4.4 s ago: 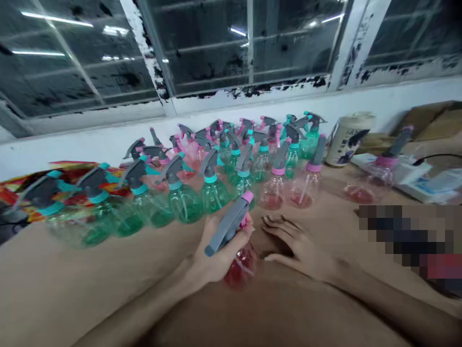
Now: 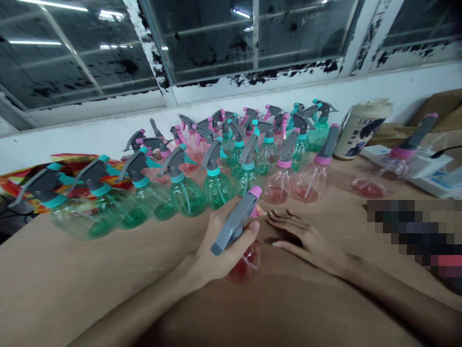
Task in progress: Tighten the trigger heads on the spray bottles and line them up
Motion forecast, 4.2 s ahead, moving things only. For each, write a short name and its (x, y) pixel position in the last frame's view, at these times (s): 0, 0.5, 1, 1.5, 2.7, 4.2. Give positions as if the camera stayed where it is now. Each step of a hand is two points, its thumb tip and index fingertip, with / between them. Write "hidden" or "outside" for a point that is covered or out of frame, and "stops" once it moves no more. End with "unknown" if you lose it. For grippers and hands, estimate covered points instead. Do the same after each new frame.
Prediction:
pink spray bottle with grey trigger: (242, 247) (240, 246) (241, 245) (240, 246) (242, 238) (348, 168)
pink spray bottle with grey trigger: (388, 169) (388, 169) (388, 169) (388, 169) (388, 169) (401, 167)
left hand: (255, 222)/(258, 221) (257, 220)/(256, 223) (255, 220)/(256, 221) (256, 222)/(257, 227) (258, 217)/(261, 206) (296, 239)/(297, 217)
right hand: (277, 246)/(267, 221) (277, 246)/(267, 220) (277, 246)/(267, 220) (277, 246)/(268, 220) (270, 276)/(260, 231) (367, 190)/(372, 169)

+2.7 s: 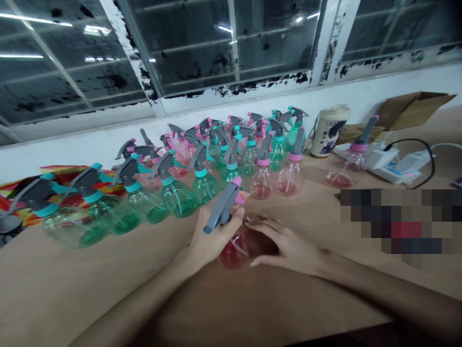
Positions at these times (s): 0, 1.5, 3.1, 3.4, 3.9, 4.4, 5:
pink spray bottle with grey trigger: (232, 234) (322, 166) stops
pink spray bottle with grey trigger: (349, 163) (359, 159) hidden (369, 147) (291, 202) (236, 229) (224, 233)
left hand: (241, 208)/(243, 200) (278, 229)/(279, 210) (267, 220)/(269, 205) (267, 221)/(269, 206) (265, 216)/(261, 194) (242, 221)/(226, 180) (233, 205)/(224, 187)
right hand: (256, 263)/(247, 225) (334, 181)/(338, 163) unknown

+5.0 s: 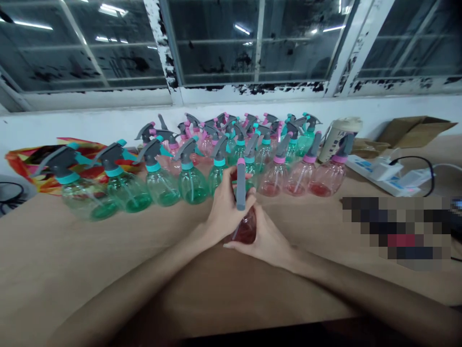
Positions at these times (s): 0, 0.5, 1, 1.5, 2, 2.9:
left hand: (253, 191)/(248, 174) (253, 191)/(247, 173) (254, 185)/(238, 170) (253, 182)/(241, 169) (260, 188)/(253, 170) (261, 188)/(255, 170)
right hand: (229, 246)/(240, 202) (231, 242)/(240, 203) (236, 238)/(256, 199) (254, 231)/(249, 199) (253, 232)/(240, 201) (251, 232)/(242, 201)

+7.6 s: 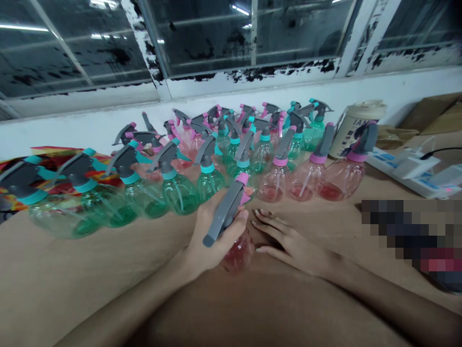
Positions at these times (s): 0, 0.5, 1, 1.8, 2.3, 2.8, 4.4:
left hand: (245, 212)/(253, 195) (247, 210)/(248, 209) (245, 209)/(248, 195) (243, 209)/(248, 193) (245, 206)/(244, 209) unknown

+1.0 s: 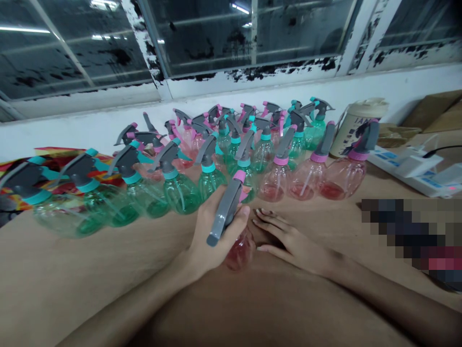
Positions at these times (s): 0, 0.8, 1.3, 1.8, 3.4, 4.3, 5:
pink spray bottle with grey trigger: (236, 235) (237, 235) (236, 237) hidden (236, 241) (299, 259) outside
left hand: (246, 208)/(249, 194) (244, 208)/(249, 193) (246, 205)/(245, 208) unknown
right hand: (263, 250)/(254, 218) (263, 250)/(254, 219) (263, 249)/(254, 219) (264, 249)/(254, 219) (262, 250)/(253, 220) (279, 272)/(291, 224) (397, 181)/(418, 171)

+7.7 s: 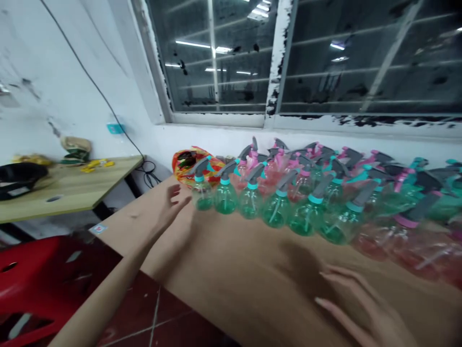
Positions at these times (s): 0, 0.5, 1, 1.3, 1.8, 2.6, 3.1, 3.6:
green spray bottle with grey trigger: (201, 191) (189, 196) (240, 240) (326, 264) (362, 283) (342, 250) stops
left hand: (191, 196)/(182, 187) (193, 196)/(185, 188) (260, 251)/(245, 224) (349, 286)/(313, 244) (412, 301)/(364, 245) (351, 239)/(369, 221) (353, 238)/(367, 220) (357, 234)/(359, 233)
right hand: (329, 303)/(327, 278) (274, 321)/(271, 305) (324, 315)/(319, 294) (355, 326)/(351, 280) (352, 321)/(352, 255) (363, 294)/(348, 255) (363, 286)/(348, 257) (363, 286)/(348, 258)

